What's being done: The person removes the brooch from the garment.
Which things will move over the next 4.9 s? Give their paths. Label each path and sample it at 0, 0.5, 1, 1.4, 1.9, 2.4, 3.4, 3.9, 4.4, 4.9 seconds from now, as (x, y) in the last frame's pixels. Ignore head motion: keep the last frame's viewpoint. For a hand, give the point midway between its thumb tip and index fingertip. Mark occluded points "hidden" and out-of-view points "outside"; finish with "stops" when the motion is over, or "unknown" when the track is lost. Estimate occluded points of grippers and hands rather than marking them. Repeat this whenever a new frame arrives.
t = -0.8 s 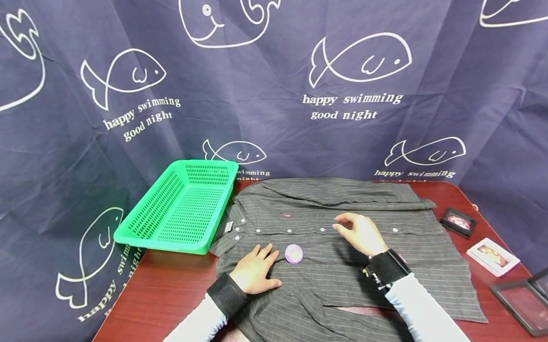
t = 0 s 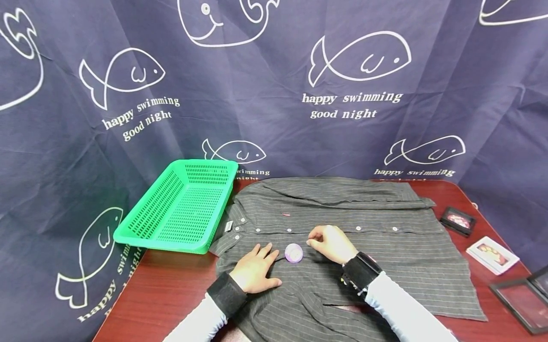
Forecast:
right hand: (314, 243) (310, 252) (307, 254) (307, 254) (308, 254) (307, 254) (306, 251) (305, 253) (306, 256) (307, 262)

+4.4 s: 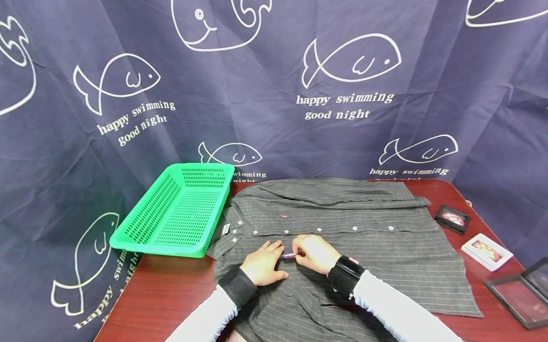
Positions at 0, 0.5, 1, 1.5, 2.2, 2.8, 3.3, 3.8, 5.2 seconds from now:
round purple brooch: (289, 256) (291, 259) (291, 263) stops
right hand: (303, 257) (305, 263) (305, 269) (304, 270) (305, 271) (299, 270) stops

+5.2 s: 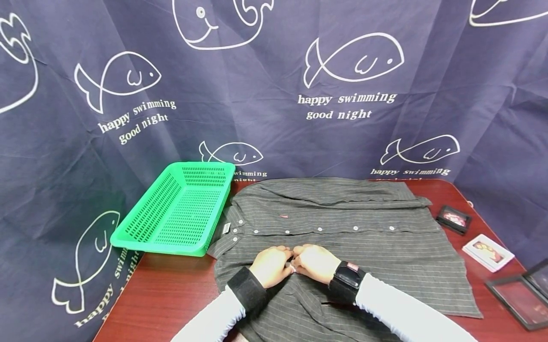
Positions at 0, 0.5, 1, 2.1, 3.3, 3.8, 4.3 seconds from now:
right hand: (300, 271) (301, 271) (302, 270) (305, 270) (301, 265) (301, 261) (304, 259)

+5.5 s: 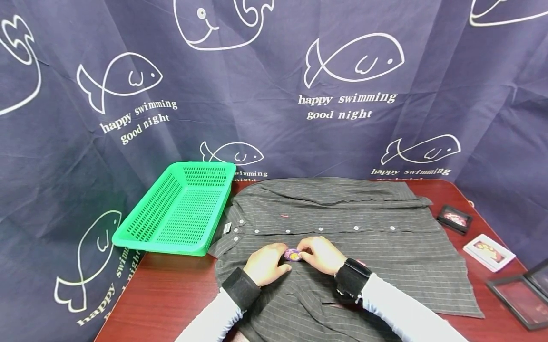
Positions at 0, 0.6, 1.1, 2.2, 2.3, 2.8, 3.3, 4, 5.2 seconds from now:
round purple brooch: (293, 255) (293, 256) (293, 256) (293, 260) (293, 260) (293, 261) (296, 249) (301, 230) (314, 220)
right hand: (304, 257) (305, 255) (305, 256) (305, 261) (305, 261) (306, 261) (308, 251) (313, 231) (324, 221)

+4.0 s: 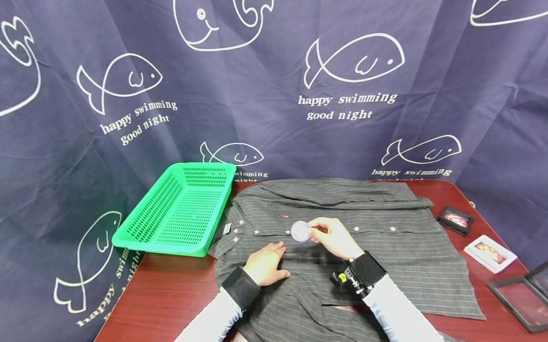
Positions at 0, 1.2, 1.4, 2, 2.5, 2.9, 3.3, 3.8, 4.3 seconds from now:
round purple brooch: (301, 231) (314, 220) (314, 220) (316, 216) (316, 214) (310, 218) (306, 221) (304, 224) (304, 227)
left hand: (292, 263) (295, 256) (297, 250) (303, 234) (305, 229) stops
right hand: (313, 232) (324, 222) (325, 221) (328, 218) (329, 217) (323, 222) (321, 225) (318, 228) (316, 231)

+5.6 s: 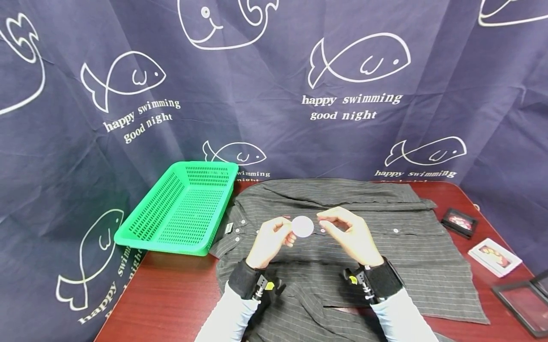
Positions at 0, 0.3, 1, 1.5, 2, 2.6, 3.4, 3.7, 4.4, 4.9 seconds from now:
right hand: (325, 221) (326, 219) (317, 228) (314, 232) stops

